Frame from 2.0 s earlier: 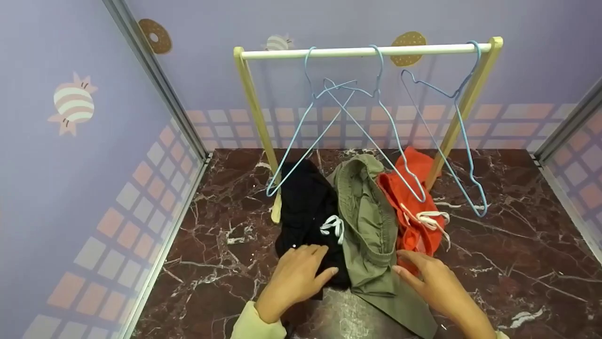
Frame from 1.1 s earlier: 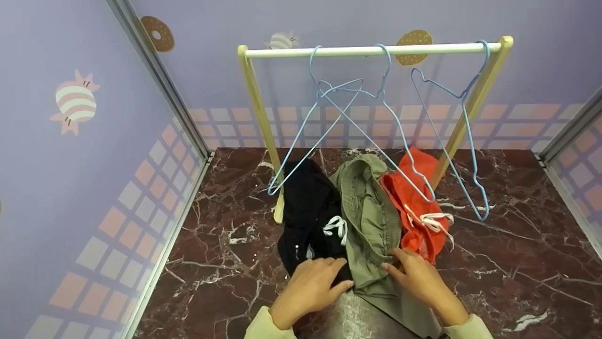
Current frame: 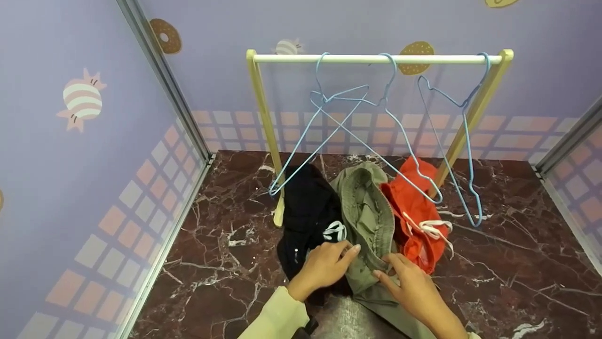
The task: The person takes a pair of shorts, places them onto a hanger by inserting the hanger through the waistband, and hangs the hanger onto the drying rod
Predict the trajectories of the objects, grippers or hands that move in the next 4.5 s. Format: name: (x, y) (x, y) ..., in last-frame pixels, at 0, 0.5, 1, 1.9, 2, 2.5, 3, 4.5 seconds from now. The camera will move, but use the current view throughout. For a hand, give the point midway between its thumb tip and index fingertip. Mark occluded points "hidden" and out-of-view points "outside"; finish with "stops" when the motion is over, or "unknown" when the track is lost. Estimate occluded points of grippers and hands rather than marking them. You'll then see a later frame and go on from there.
left hand: (353, 250) (356, 238) (355, 231) (349, 225) (349, 225) (345, 220) (332, 217) (312, 198)
right hand: (372, 265) (370, 270) (369, 282) (381, 288) (383, 289) (392, 293) (409, 281) (401, 271)

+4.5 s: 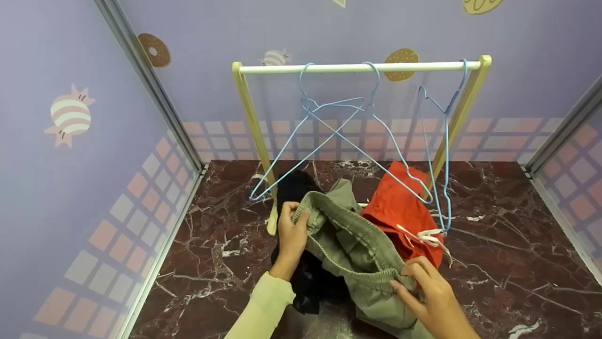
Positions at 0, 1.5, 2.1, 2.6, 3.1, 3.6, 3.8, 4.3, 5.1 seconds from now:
right hand: (392, 277) (385, 234) (399, 216) (412, 201) (408, 189) (397, 183) (393, 182) stops

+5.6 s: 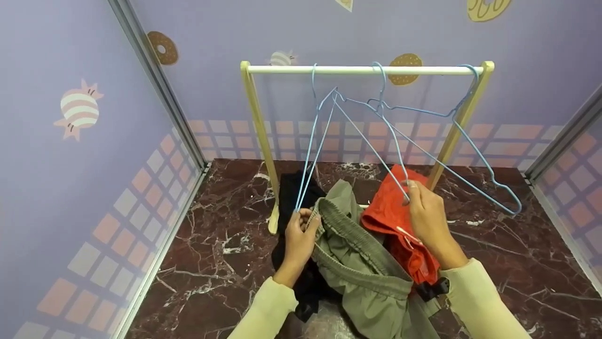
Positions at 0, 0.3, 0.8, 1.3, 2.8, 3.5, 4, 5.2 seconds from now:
light blue wire hanger: (376, 136) (383, 133) (395, 134) (395, 137) (389, 181) (390, 194) (392, 199) (377, 222)
left hand: (313, 212) (313, 212) (314, 213) (314, 213) (303, 208) (296, 205) (296, 200) (296, 198)
right hand: (402, 180) (406, 180) (415, 183) (418, 189) (435, 228) (446, 244) (452, 250) (444, 260)

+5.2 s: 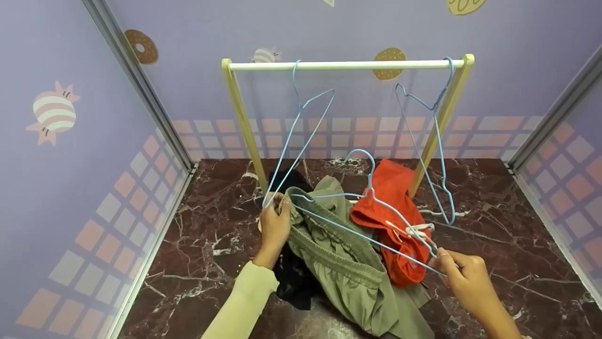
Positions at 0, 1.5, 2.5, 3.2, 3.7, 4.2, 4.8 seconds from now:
light blue wire hanger: (365, 218) (352, 221) (348, 222) (338, 227) (335, 230) (331, 227) (328, 226)
left hand: (284, 197) (323, 207) (332, 211) (330, 204) (326, 210) (319, 207) (313, 204)
right hand: (431, 252) (409, 252) (401, 255) (394, 264) (384, 266) (383, 271) (381, 289)

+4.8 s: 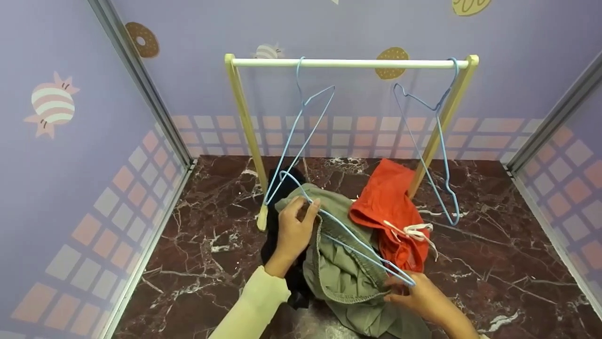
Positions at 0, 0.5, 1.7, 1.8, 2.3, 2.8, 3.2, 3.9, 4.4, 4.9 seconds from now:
olive green shorts: (348, 265) (349, 264) (363, 262) stops
light blue wire hanger: (328, 224) (328, 224) (326, 219) (325, 219) (324, 217) (327, 219) (327, 220) (332, 223) (337, 227) (342, 228)
left hand: (314, 202) (312, 202) (307, 196) (305, 196) (302, 197) (309, 197) (310, 196) (320, 201) (329, 206) (334, 208)
right hand: (380, 288) (384, 293) (411, 252) (413, 254) (415, 259) (416, 258) (414, 255) (401, 257) (388, 251) (383, 252)

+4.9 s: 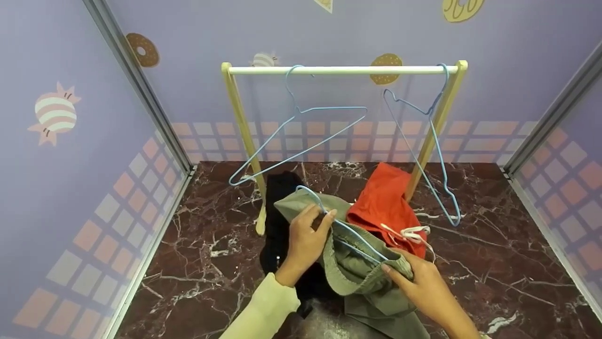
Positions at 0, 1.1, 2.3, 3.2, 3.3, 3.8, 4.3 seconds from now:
light blue wire hanger: (338, 231) (343, 229) (354, 231) (351, 236) (352, 236) (366, 244) (366, 242)
left hand: (330, 212) (315, 205) (307, 205) (293, 207) (292, 205) (291, 197) (305, 208)
right hand: (379, 254) (394, 261) (411, 262) (410, 263) (410, 262) (400, 268) (406, 262)

